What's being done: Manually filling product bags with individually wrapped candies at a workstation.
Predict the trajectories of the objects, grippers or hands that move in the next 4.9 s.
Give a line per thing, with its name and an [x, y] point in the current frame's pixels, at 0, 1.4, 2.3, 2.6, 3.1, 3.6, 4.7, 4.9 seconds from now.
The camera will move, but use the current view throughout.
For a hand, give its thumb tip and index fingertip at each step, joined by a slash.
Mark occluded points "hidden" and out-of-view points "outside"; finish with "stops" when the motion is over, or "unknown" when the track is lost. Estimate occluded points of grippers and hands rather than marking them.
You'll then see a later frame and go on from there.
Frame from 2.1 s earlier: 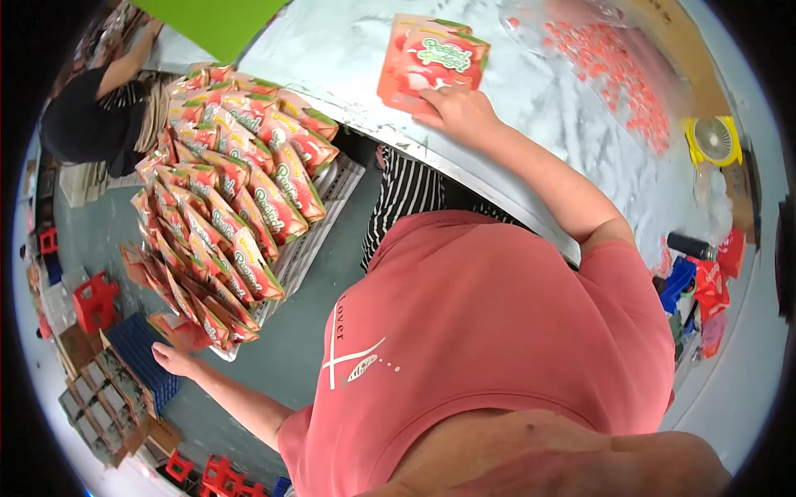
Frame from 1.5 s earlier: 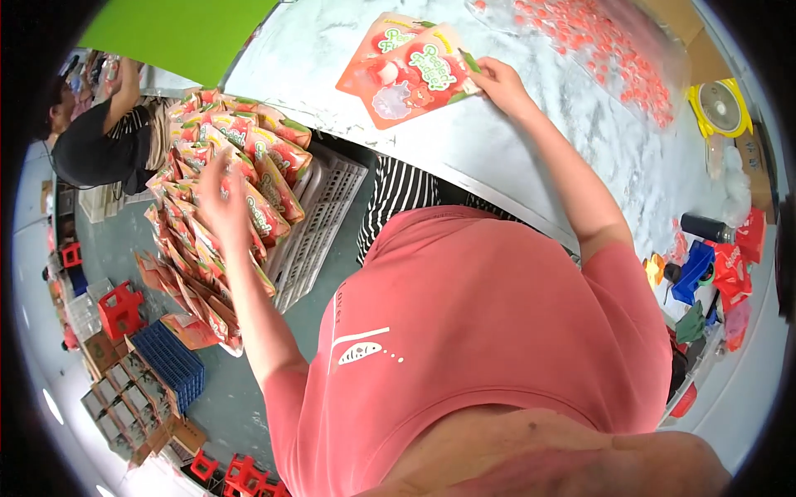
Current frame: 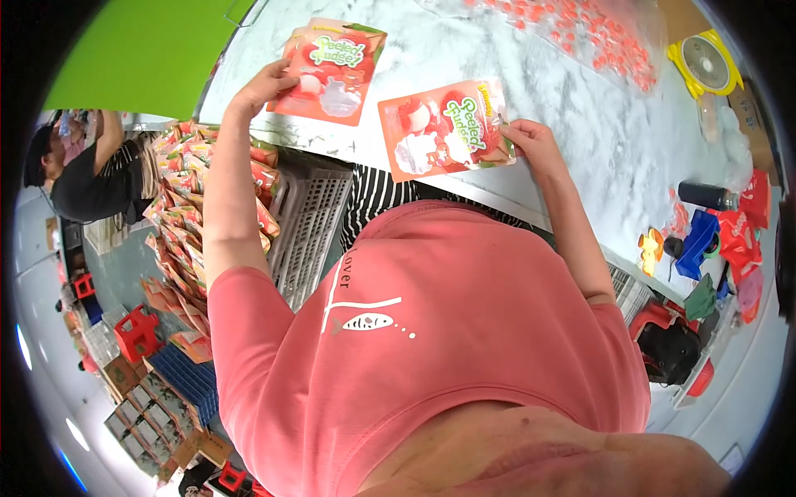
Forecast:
red Peeled Fudge pouch: [445, 129] [427, 108] [466, 125] [502, 115] [462, 175] [389, 171] [353, 188] [372, 181]
left hand: [302, 78]/[301, 63] [487, 130]/[482, 133] [525, 161]/[514, 157] [528, 189]/[519, 183] [472, 187]/[481, 152] [370, 161]/[370, 154] [332, 184]/[331, 178] [348, 179]/[349, 173]
right hand: [504, 127]/[502, 136] [492, 138]/[487, 133] [522, 148]/[511, 147] [499, 138]/[494, 118] [480, 184]/[468, 180] outside [509, 156]/[518, 116] [464, 138]/[472, 100]

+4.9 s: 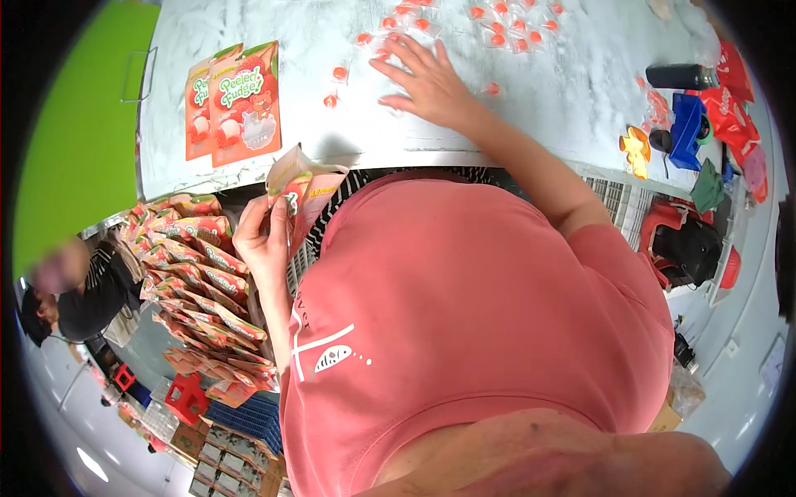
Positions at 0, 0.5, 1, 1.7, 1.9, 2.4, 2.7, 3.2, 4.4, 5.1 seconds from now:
red Peeled Fudge pouch: [303, 193] [297, 199] [302, 195] [309, 196] [309, 199] [308, 206] [308, 203] stops
left hand: [281, 201]/[278, 195] [275, 210]/[271, 204] [279, 207]/[275, 202] [289, 208]/[284, 201] [289, 209]/[285, 202] [290, 214]/[287, 209] [290, 212]/[288, 204] stops
right hand: [384, 104]/[374, 63] [408, 53]/[398, 30] [355, 60]/[341, 43] [370, 95]/[358, 57] [367, 96]/[363, 50] [312, 86]/[300, 62] [344, 23]/[335, 5] [389, 13]/outside [409, 31]/[395, 18] [448, 76]/[448, 50]

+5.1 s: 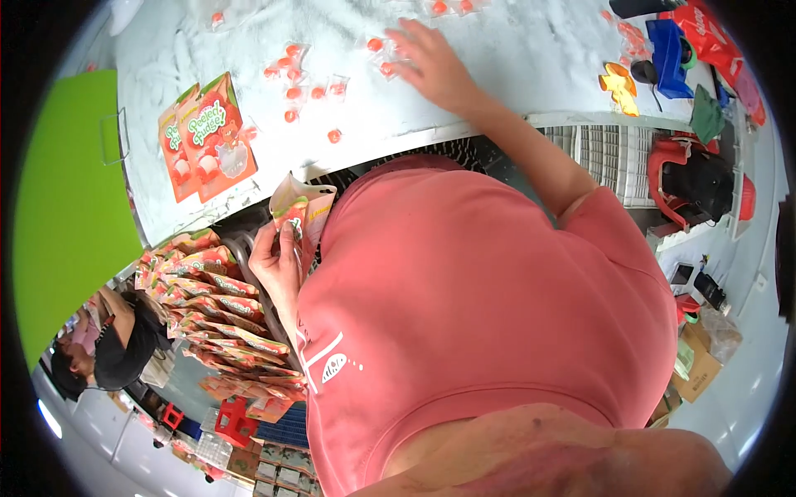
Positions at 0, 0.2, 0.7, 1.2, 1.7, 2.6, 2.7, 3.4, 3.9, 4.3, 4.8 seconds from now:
red Peeled Fudge pouch: [302, 214] [303, 217] [307, 216] [307, 214] [305, 217] [268, 205] [260, 197] [266, 123] [271, 114] [275, 114] [273, 122]
handful of wrapped red candies: [302, 82] [302, 82] [302, 82] [302, 82] [302, 95] [273, 88] [271, 85] [218, 50] [235, 42] [246, 58] [248, 75]
left hand: [285, 227]/[284, 221] [287, 229]/[286, 221] [291, 226]/[290, 219] [292, 228]/[289, 221] [290, 232]/[287, 224] [259, 223]/[257, 213] [248, 215]/[245, 207] [248, 131]/[236, 120] [249, 118]/[238, 106] [252, 117]/[244, 107] [258, 119]/[247, 107]
right hand: [400, 58]/[391, 33] [370, 68]/[357, 47] [391, 30]/[381, 8] [363, 84]/[353, 42] [297, 101]/[272, 59] [293, 89]/[270, 86] [291, 78]/[271, 80] [209, 40]/[202, 34] [239, 36]/[231, 38] [248, 23]/[237, 32] [228, 76]/[213, 60]

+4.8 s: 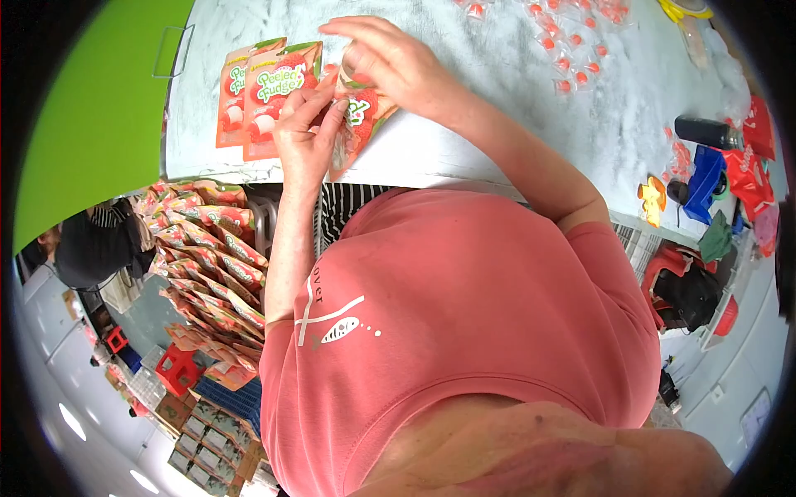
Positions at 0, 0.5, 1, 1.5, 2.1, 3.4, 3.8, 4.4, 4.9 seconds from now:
red Peeled Fudge pouch: [361, 118] [362, 99] [244, 152] [288, 142] [279, 157] [347, 137] [357, 140] [361, 148] [367, 149]
left hand: [341, 105]/[335, 89] [329, 116]/[323, 104] [233, 180]/[225, 169] [265, 172]/[259, 167] [259, 191]/[251, 183] [307, 147]/[295, 122] [317, 147]/[326, 136] [315, 162]/[322, 149] [315, 168]/[317, 152]
right hand: [345, 55]/[332, 29] outside [334, 126]/[312, 86] [350, 78]/[347, 70] [338, 117]/[338, 103] [366, 134]/[343, 137] [393, 180]/[384, 168] [380, 210]/[368, 180] [373, 144]/[352, 126]

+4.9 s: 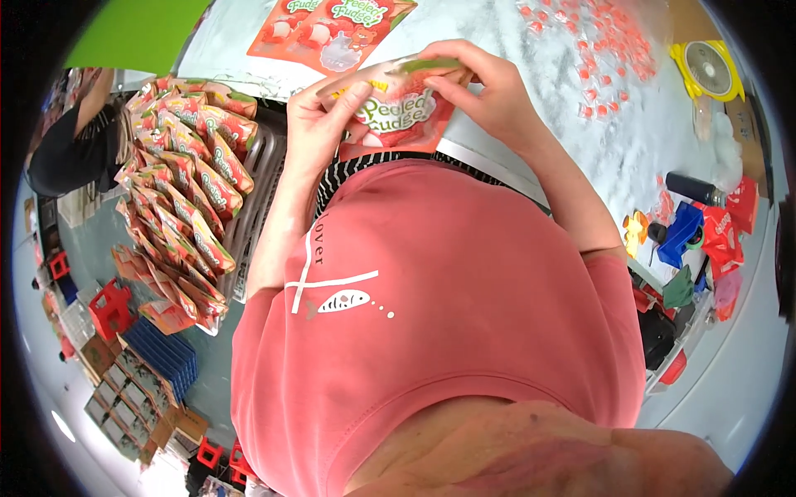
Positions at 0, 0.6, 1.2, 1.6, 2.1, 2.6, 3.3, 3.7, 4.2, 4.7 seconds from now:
red Peeled Fudge pouch: [396, 107] [395, 119] [401, 101] [376, 102] [204, 145] [226, 128] stops
filled red candy pouch: [167, 316] [167, 316] [167, 316] [167, 316] [167, 316] [129, 296] [170, 269] [167, 267] [171, 274] [165, 290]
left hand: [365, 89]/[369, 78] [380, 98]/[385, 93] [345, 131]/[347, 120] [317, 147]/[322, 137] [221, 206]/[149, 215] [128, 314]/[112, 320] [158, 290]/[157, 280] [160, 282]/[162, 277] [171, 296]/[174, 292] [166, 289]/[164, 290]
right hand: [434, 86]/[426, 61] [416, 102]/[431, 96] [410, 73]/[416, 72] [347, 82]/[349, 72] [165, 157]/[172, 152] [151, 215]/[151, 217] [269, 163]/[268, 166] [280, 164]/[278, 169] [296, 156]/[293, 162] [359, 61]/[352, 59]

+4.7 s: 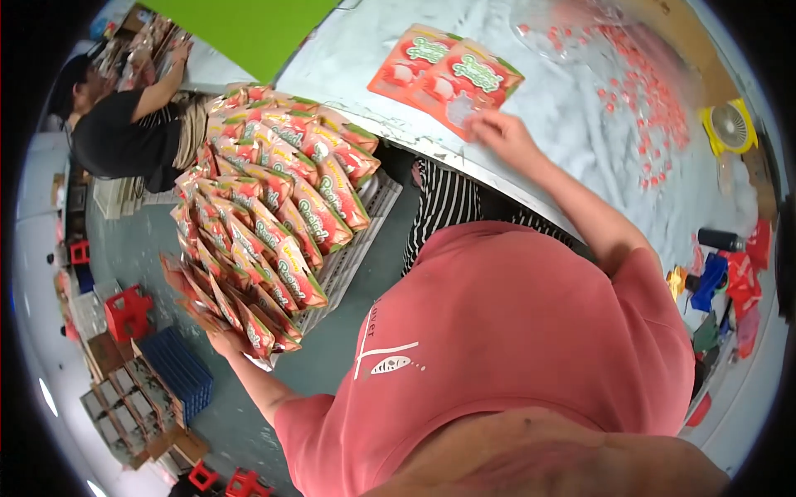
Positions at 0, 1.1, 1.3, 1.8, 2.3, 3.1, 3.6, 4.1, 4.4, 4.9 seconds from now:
red Peeled Fudge pouch: [468, 88] [478, 124] [495, 136] [518, 154] [531, 164] [532, 152] [517, 159] [548, 138] [536, 152] [569, 150]
red Peeled Fudge pouch: [410, 62] [410, 62] [418, 65] [422, 59] [444, 74] stops
filled red candy pouch: [205, 317] [217, 341] stops
left hand: [212, 317]/[206, 317] [425, 141]/[418, 113] [432, 92]/[423, 70] [410, 79]/[411, 77] [518, 127]/[500, 126] [533, 153]/[523, 160] [529, 161]/[521, 149] [531, 158]/[534, 146] [544, 172]/[547, 159] [567, 180]/[572, 166]
right hand: [474, 125]/[466, 121] [512, 100]/[510, 98] [527, 126]/[525, 130] [539, 154]/[541, 163] [536, 155]/[540, 163] [543, 165]/[549, 153] [527, 166]/[527, 164] [549, 171]/[554, 165] [544, 173]/[534, 166] [569, 169]/[557, 151]

